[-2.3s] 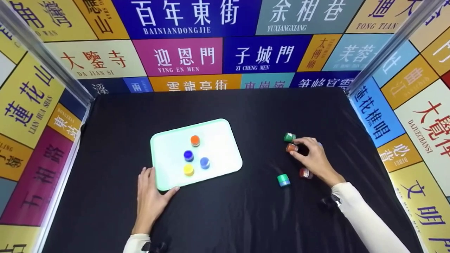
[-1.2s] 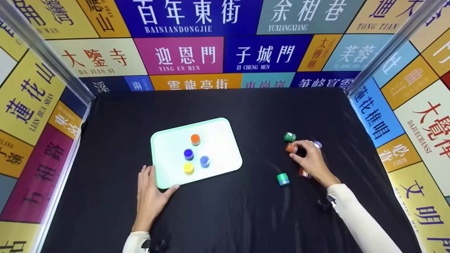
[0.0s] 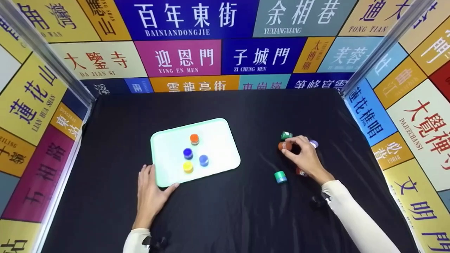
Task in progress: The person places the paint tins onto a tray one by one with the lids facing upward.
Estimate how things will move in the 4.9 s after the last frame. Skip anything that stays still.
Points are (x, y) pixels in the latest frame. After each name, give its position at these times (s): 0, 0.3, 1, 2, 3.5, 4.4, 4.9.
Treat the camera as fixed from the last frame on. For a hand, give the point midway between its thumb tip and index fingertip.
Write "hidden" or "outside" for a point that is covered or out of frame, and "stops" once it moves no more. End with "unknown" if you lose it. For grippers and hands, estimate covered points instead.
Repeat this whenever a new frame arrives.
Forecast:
brown paint tin: (284, 146) (278, 145) (265, 144) (254, 143) (228, 147) (212, 149) (208, 148)
right hand: (288, 143) (282, 141) (269, 141) (258, 140) (230, 145) (214, 146) (211, 145)

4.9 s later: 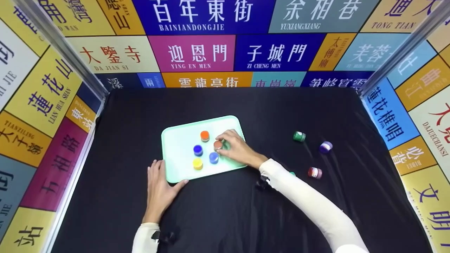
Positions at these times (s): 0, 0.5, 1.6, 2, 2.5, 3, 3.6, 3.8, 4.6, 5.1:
right hand: (221, 143) (238, 137) (292, 143) (305, 150) (316, 160) (317, 166) (317, 170) stops

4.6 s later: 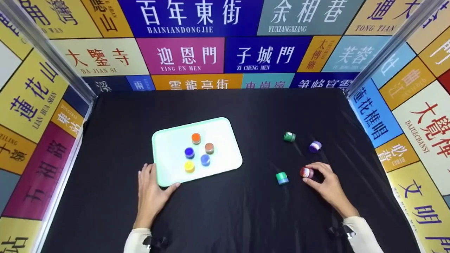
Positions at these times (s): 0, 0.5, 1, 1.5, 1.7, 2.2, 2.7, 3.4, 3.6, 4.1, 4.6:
red paint tin: (307, 172) (307, 172) (307, 171) (306, 169) (305, 166) (295, 160) (282, 157) (266, 151) (262, 151) (252, 151) (245, 150)
right hand: (309, 170) (309, 170) (309, 170) (308, 167) (307, 164) (297, 158) (286, 155) (270, 150) (265, 149) (255, 148) (247, 148)

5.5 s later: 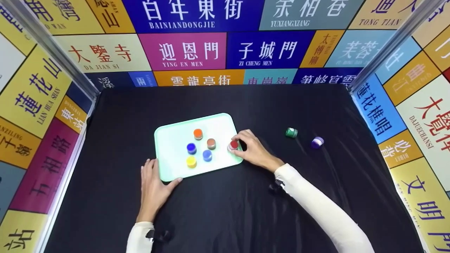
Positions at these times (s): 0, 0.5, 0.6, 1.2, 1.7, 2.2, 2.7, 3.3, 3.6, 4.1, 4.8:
red paint tin: (234, 145) (229, 144) (228, 144) (223, 150) stops
right hand: (235, 143) (232, 143) (230, 143) (227, 148) (231, 145) (250, 143) (265, 149) (283, 154) (290, 161) (291, 172) (288, 173)

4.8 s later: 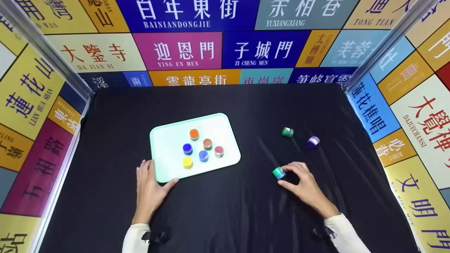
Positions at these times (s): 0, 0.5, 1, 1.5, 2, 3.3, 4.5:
light green paint tin: (279, 173) (279, 171) (278, 168) (279, 163) (275, 157) (252, 146) (231, 139)
right hand: (284, 172) (282, 171) (282, 167) (283, 160) (278, 154) (255, 144) (233, 136)

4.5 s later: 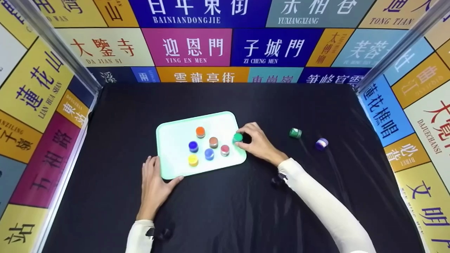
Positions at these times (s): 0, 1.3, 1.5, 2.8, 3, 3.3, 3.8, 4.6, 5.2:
light green paint tin: (238, 138) (219, 132) stops
right hand: (240, 135) (222, 129) (221, 128) (280, 125) (288, 125) (298, 126) (303, 129) stops

